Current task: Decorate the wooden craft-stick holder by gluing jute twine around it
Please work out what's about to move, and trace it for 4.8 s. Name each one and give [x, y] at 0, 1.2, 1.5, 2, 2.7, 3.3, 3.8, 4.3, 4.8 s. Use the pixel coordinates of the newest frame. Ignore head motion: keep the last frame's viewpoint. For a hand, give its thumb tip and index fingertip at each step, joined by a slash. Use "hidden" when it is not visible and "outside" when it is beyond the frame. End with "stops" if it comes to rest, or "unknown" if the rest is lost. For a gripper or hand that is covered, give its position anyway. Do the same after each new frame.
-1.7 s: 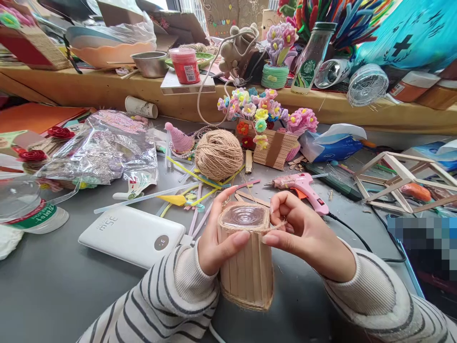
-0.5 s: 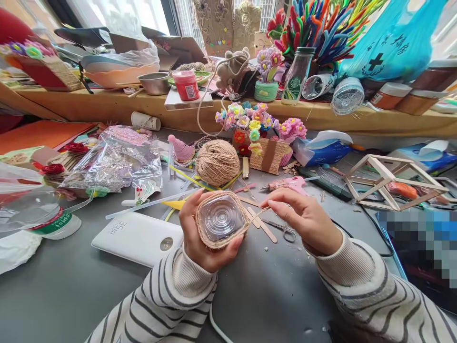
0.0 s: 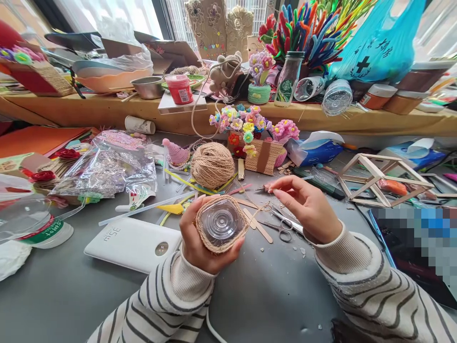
small silver scissors: [278, 230] [275, 227] [287, 220] [284, 246] [265, 272] [261, 270] [263, 270] [265, 276] [267, 276]
short piece of jute twine: [258, 211] [249, 214] [247, 215] [248, 219] [259, 226] stops
flat wooden craft stick: [261, 228] [261, 228] [271, 218] [268, 206] stops
left hand: [240, 239]/[202, 198] [216, 224]/[192, 192] [228, 236]/[195, 196] [232, 240]/[198, 199] [239, 257]/[210, 201] [241, 258]/[214, 201] [241, 259]/[217, 201] [239, 260]/[217, 201] [238, 256]/[220, 201]
right hand: [273, 190]/[270, 191] [290, 232]/[283, 232] [300, 234]/[297, 238] [273, 266]/[280, 261] [248, 298]/[265, 270] [248, 279]/[265, 268] [248, 278]/[271, 275] [250, 292]/[274, 284] [251, 301]/[275, 287]

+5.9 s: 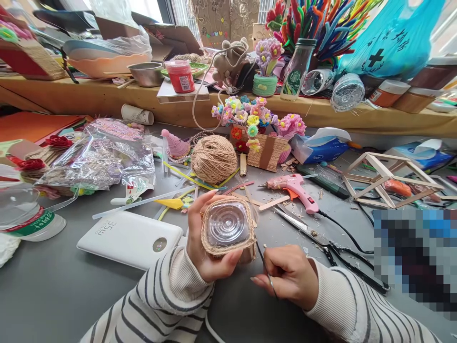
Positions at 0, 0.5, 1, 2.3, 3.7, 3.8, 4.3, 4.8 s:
wooden craft-stick holder: [228, 229] [235, 252] [229, 232] [238, 239] [242, 237] [241, 237] [242, 238] [235, 268]
small silver scissors: [266, 270] [276, 226] [275, 239] stops
left hand: [242, 252]/[221, 195] [215, 215]/[225, 192] [240, 252]/[213, 194] [259, 274]/[227, 198] [258, 270]/[241, 205] [257, 269]/[242, 205] [252, 265]/[237, 192] [210, 220]/[240, 201]
right hand: [249, 283]/[283, 281] [264, 232]/[281, 248] [275, 227]/[269, 217] [265, 282]/[251, 211] [256, 279]/[249, 211] [257, 279]/[249, 211] [273, 258]/[251, 205] [275, 220]/[259, 208]

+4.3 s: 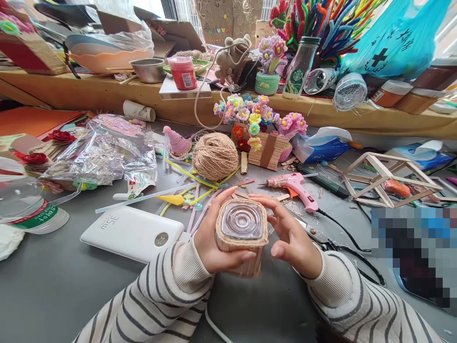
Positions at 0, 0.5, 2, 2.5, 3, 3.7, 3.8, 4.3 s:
wooden craft-stick holder: [242, 233] [236, 263] [223, 218] [232, 227] [236, 234] [242, 236] [240, 238] [238, 238]
short piece of jute twine: [259, 211] [259, 211] [259, 211] [258, 251] [298, 219] [296, 205] [287, 208] [253, 218]
left hand: [252, 260]/[238, 189] [212, 215]/[241, 198] [209, 201]/[212, 185] [229, 216]/[230, 196] [222, 202]/[227, 192] [229, 215]/[233, 205] [225, 216]/[230, 205] [224, 210]/[226, 192]
right hand: [273, 252]/[251, 202] [275, 216]/[260, 205] [293, 194]/[287, 194] [267, 222]/[264, 231] [278, 212]/[279, 213] [286, 208]/[270, 204] [279, 207]/[261, 208] [264, 217]/[251, 218]

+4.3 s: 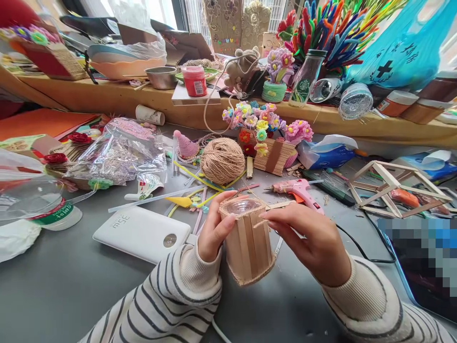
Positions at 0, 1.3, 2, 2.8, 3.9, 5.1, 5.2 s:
wooden craft-stick holder: [247, 240] [249, 242] [249, 242] [249, 242] [248, 243] [249, 252] [248, 253]
short piece of jute twine: [264, 221] [257, 224] [257, 224] [256, 221] [255, 222] [254, 215] [254, 215]
left hand: [234, 213]/[235, 194] [246, 219]/[238, 196] [246, 220]/[236, 196] [243, 223]/[234, 195] [241, 222]/[229, 195] [228, 212]/[233, 196] [226, 210]/[234, 197]
right hand: [274, 220]/[261, 221] [270, 224]/[262, 223] [269, 221]/[262, 226] [265, 224]/[260, 226] [266, 220]/[264, 224] [267, 211]/[268, 216] [267, 209]/[268, 215]

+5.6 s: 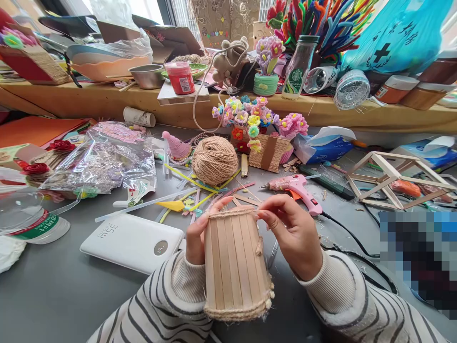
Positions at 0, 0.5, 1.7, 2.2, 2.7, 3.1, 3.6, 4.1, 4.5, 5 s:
wooden craft-stick holder: [236, 264] [235, 264] [243, 260] [241, 254] [243, 257] [244, 258] [244, 258] [245, 256] [245, 257] [242, 252]
short piece of jute twine: [246, 212] [246, 210] [251, 235] [243, 227] [245, 234] [246, 233] [245, 236] [243, 233] [244, 231] [262, 208]
left hand: [207, 209]/[232, 200] [205, 208]/[232, 194] [222, 242]/[226, 199] [228, 229]/[224, 199] [236, 237]/[230, 201] [236, 237]/[231, 201] [240, 238]/[232, 202] [222, 227]/[232, 200] [233, 226]/[234, 201] [219, 215]/[225, 201]
right hand: [260, 210]/[259, 214] [263, 209]/[257, 213] [263, 216]/[252, 215] [273, 221]/[252, 206] [254, 231]/[248, 231] [255, 230]/[249, 233] [245, 236]/[249, 236] [249, 231]/[252, 232] [249, 229]/[252, 231] [267, 212]/[264, 216]

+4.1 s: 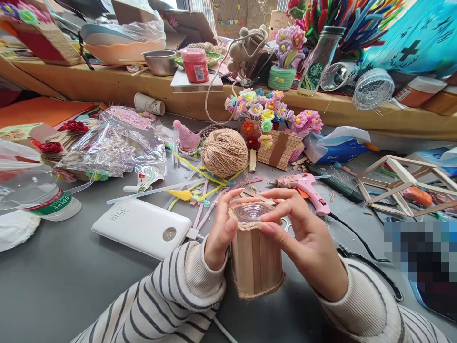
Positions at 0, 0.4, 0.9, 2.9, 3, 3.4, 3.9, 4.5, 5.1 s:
wooden craft-stick holder: [256, 248] [255, 248] [251, 243] [251, 240] [251, 239] [246, 232] stops
short piece of jute twine: [254, 225] [255, 223] [274, 202] hidden hidden hidden hidden hidden hidden
pink hot glue gun: [304, 187] [304, 187] [304, 187] [304, 176] [308, 171] [318, 173] [309, 189] stops
left hand: [235, 217]/[242, 193] [246, 217]/[244, 194] [232, 205]/[234, 193] [233, 218]/[244, 188] [231, 218]/[242, 188] [223, 216]/[229, 187] stops
right hand: [260, 223]/[263, 225] [261, 221]/[263, 223] [279, 206]/[275, 210] [302, 183]/[313, 180] [304, 181]/[317, 176] [306, 182]/[331, 193] [297, 200]/[310, 199] [296, 202]/[310, 181] [298, 201]/[310, 185]

